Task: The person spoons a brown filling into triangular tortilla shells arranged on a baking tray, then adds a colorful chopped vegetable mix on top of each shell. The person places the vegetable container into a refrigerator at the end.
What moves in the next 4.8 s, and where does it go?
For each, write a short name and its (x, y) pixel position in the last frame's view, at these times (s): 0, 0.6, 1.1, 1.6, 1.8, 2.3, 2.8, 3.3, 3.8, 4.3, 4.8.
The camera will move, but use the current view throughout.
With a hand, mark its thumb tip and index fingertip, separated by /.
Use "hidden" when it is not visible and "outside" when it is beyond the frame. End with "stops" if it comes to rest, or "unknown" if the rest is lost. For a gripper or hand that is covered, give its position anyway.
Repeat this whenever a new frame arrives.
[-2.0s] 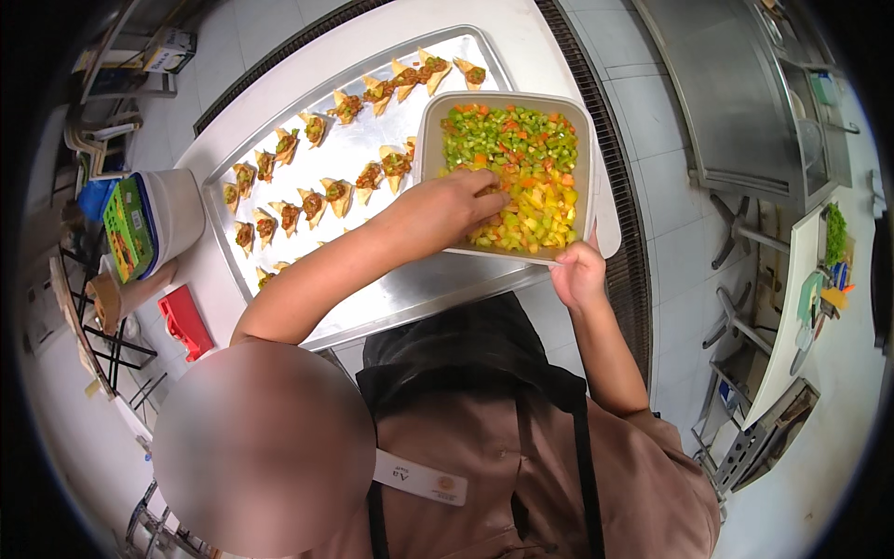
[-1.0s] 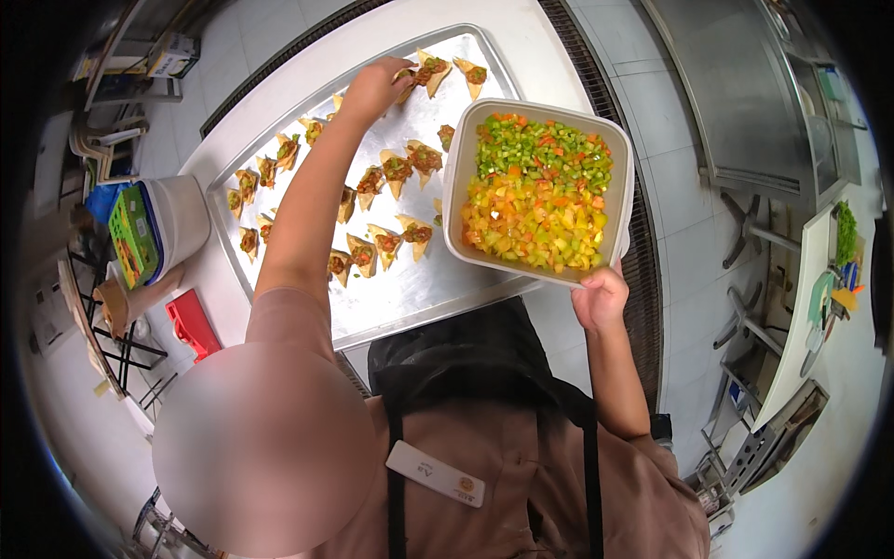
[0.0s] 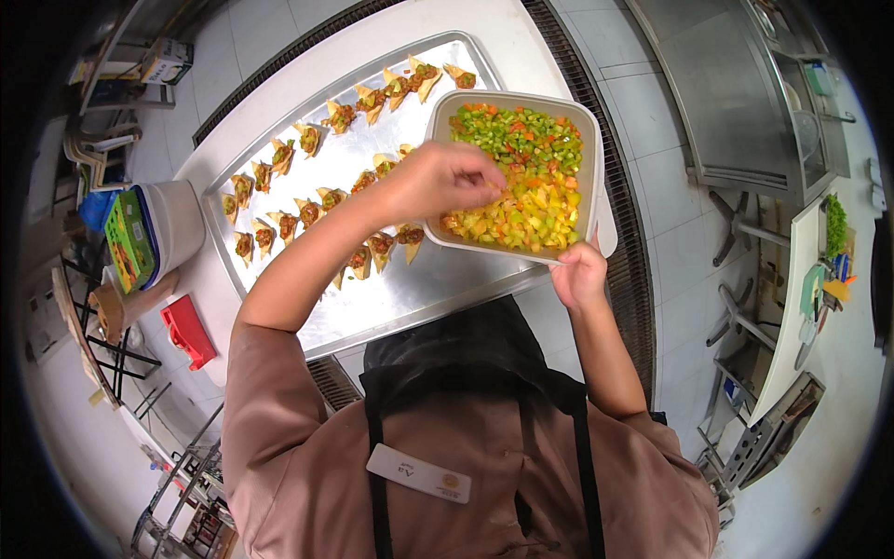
beige plastic container of chopped vegetables: (513, 176) (535, 190) (545, 188) (551, 188) (549, 189) (496, 215) (409, 260) (569, 253) (629, 258) (564, 215) (497, 251)
left hand: (487, 190)/(494, 179) (416, 68)/(417, 60) (452, 77)/(456, 67) (535, 222)/(549, 197) (532, 236)/(554, 221) (479, 282)/(490, 271) (394, 312)/(398, 296) (479, 67)/(474, 64) (486, 75)/(487, 68) (330, 109)/(339, 103) (259, 212)/(259, 206)
right hand: (565, 255)/(573, 196) (582, 271)/(587, 218) (589, 271)/(594, 219) (589, 274)/(600, 216) (592, 274)/(602, 217) (558, 292)/(552, 232) (470, 330)/(471, 266) (592, 345)/(608, 286) (646, 348)/(657, 300) (620, 305)/(622, 241) (566, 354)/(552, 277)

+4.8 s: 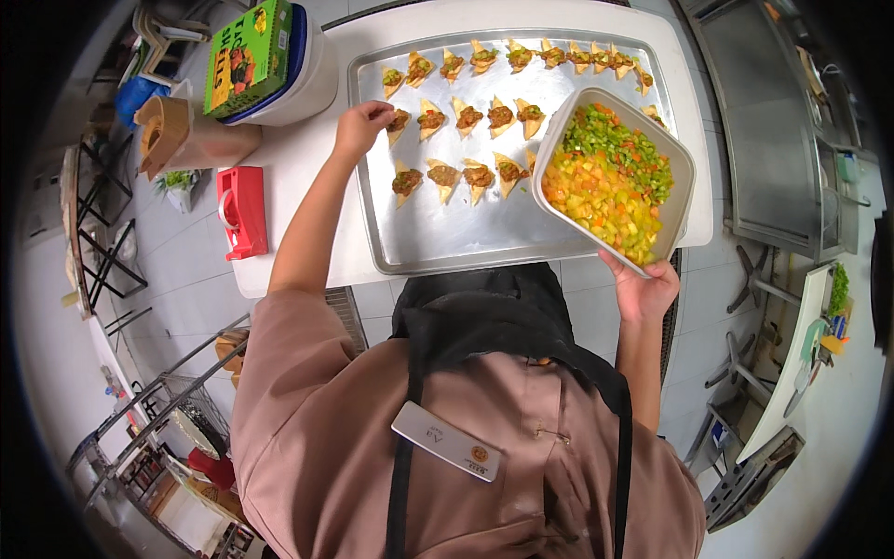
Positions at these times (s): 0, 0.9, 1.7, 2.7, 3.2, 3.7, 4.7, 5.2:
beige plastic container of chopped vegetables: (612, 182) (620, 180) (622, 181) (620, 200) (624, 204) (629, 200) (633, 208) (633, 210)
left hand: (392, 113)/(390, 110) (470, 90)/(473, 87) (590, 213)/(609, 201) (524, 91)/(525, 84) (547, 95)/(552, 87) (615, 209)/(629, 198) (580, 101)/(577, 96) (549, 93)/(550, 88)
right hand: (652, 267)/(642, 215) (654, 258)/(644, 214) (657, 256)/(649, 212) (653, 273)/(647, 232) (653, 274)/(645, 237) (653, 271)/(660, 232) (655, 281)/(663, 243) (655, 280)/(660, 244)

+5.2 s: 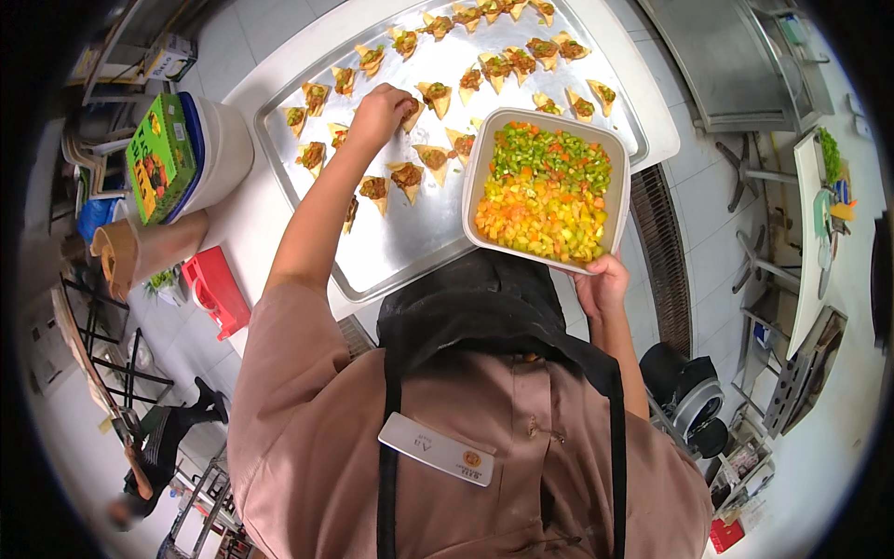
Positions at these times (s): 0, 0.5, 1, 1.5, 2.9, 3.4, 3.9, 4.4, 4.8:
beige plastic container of chopped vegetables: (546, 191) (546, 187) (545, 181) (544, 181) (588, 174) (575, 169) (581, 159) (620, 149) (631, 169)
left hand: (411, 102)/(411, 95) (441, 94)/(445, 82) (458, 96)/(465, 78) (514, 217)/(524, 203) (460, 53)/(459, 46) (464, 49)/(466, 42) (500, 42)/(500, 38) (604, 181)/(604, 164) (623, 201)/(620, 190)
right hand: (593, 263)/(594, 213) (593, 263)/(594, 212) (589, 259)/(596, 207) (590, 256)/(596, 201) (627, 250)/(630, 205) (614, 243)/(620, 200) (620, 238)/(626, 193) (670, 220)/(663, 170) (686, 225)/(671, 174)

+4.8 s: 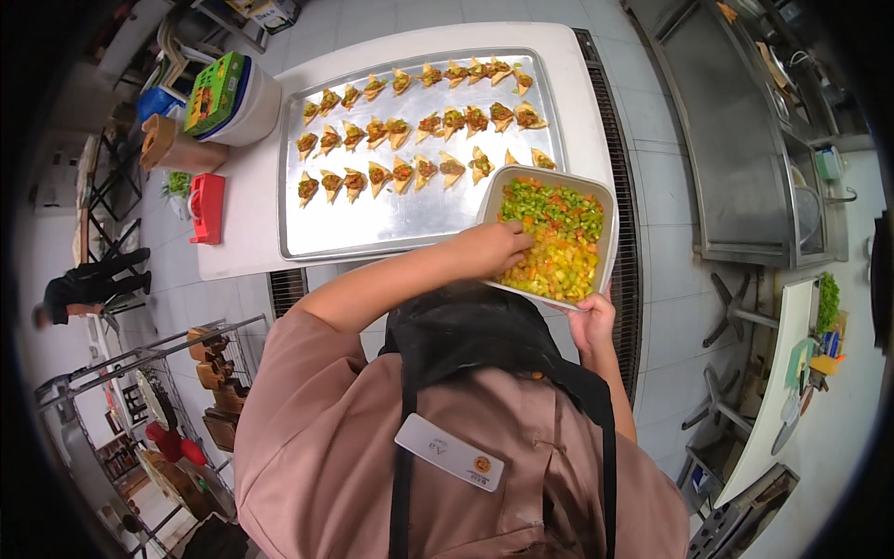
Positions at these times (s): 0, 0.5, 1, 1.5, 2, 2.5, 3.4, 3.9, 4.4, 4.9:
beige plastic container of chopped vegetables: (548, 238) (538, 256) (559, 274) (572, 282) (576, 283) (565, 261) (526, 258) (465, 267) (410, 280) (443, 322)
left hand: (521, 258)/(524, 249) (480, 162)/(483, 159) (462, 144)/(468, 142) (494, 136)/(503, 128) (515, 134)/(522, 117) (547, 297)/(569, 287) (525, 317)/(524, 308) (431, 315)/(437, 307) (359, 321)/(368, 315) (294, 199)/(299, 195)
right hand: (583, 301)/(593, 255) (563, 322)/(583, 283) (574, 345)/(598, 308) (578, 355)/(603, 319) (579, 359)/(604, 324) (574, 333)/(599, 294) (584, 323)/(577, 270) (515, 361)/(526, 295) (438, 363)/(455, 307) (449, 420)/(480, 361)

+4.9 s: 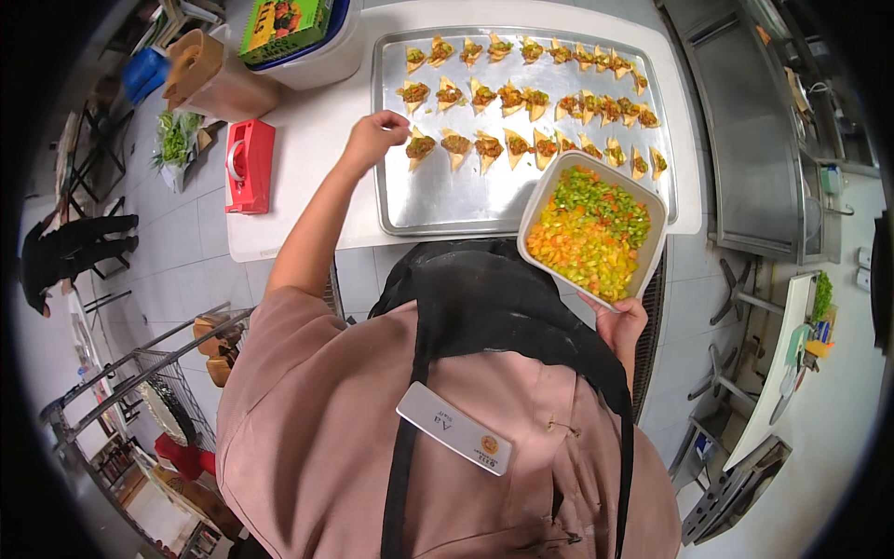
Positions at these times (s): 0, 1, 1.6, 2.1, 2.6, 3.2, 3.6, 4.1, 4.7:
left hand: (408, 132)/(409, 129) (455, 144)/(471, 128) (493, 137)/(507, 117) (588, 271)/(604, 246) (587, 256)/(593, 246) (516, 124)/(516, 118) (523, 120)/(529, 117) (568, 160)/(581, 155) (586, 233)/(596, 231)
right hand: (620, 301)/(618, 258) (624, 312)/(627, 268) (619, 312)/(620, 268) (617, 304)/(632, 261) (619, 302)/(630, 257) (621, 299)/(636, 264) (620, 300)/(634, 266) (619, 296)/(634, 264) (619, 293)/(631, 256)

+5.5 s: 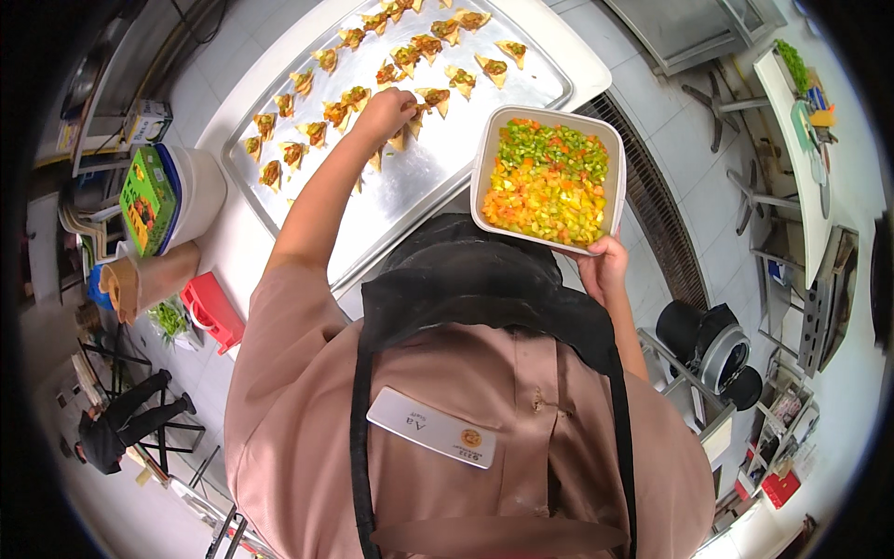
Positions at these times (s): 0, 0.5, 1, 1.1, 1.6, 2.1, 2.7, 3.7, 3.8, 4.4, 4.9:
beige plastic container of chopped vegetables: (548, 180) (548, 182) (548, 183) (549, 184) (550, 171) (564, 144) (586, 146) (597, 145) (596, 145) (567, 148) (555, 164)
left hand: (412, 111)/(413, 104) (416, 99)/(418, 92) (430, 88)/(437, 84) (440, 78)/(445, 74) (516, 154)/(520, 140) (563, 167)/(567, 156) (445, 82)/(443, 75) (460, 63)/(464, 52) (464, 59)/(467, 49) (546, 152)/(560, 136) (514, 106)/(531, 106)

